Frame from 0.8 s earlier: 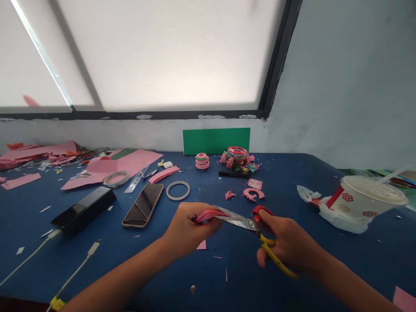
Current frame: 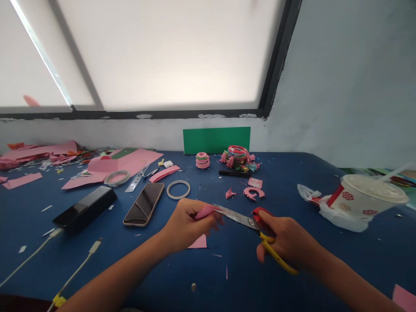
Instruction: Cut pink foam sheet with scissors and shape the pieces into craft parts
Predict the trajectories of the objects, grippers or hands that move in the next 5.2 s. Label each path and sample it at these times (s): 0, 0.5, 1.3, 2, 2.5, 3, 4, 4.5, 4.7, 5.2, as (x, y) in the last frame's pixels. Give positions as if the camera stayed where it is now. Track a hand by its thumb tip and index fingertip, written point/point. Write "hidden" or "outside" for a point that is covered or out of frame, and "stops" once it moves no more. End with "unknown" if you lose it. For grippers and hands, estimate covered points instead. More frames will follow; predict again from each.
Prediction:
scissors with red and yellow handles: (255, 226) (255, 226) (262, 225) (254, 232) (259, 223) (261, 218) (293, 215) (269, 219) (254, 223) (243, 239)
pink foam triangle: (206, 211) (206, 211) (213, 210) (211, 216) (217, 213) (216, 211) (245, 229) (231, 231) (225, 225) (223, 224)
left hand: (212, 217)/(223, 223) (220, 215)/(225, 225) (223, 214)/(227, 220) (230, 224)/(235, 229) (227, 217)/(230, 224) (227, 214)/(225, 221) (239, 227)/(235, 216) (229, 214)/(231, 215) (226, 209)/(224, 209) (223, 209)/(214, 213)
right hand: (248, 242)/(260, 230) (248, 242)/(258, 231) (259, 231)/(264, 233) (253, 248)/(249, 229) (256, 230)/(261, 235) (251, 228)/(262, 234) (254, 222)/(269, 225) (253, 223)/(254, 239) (260, 239)/(247, 243) (250, 265)/(239, 256)

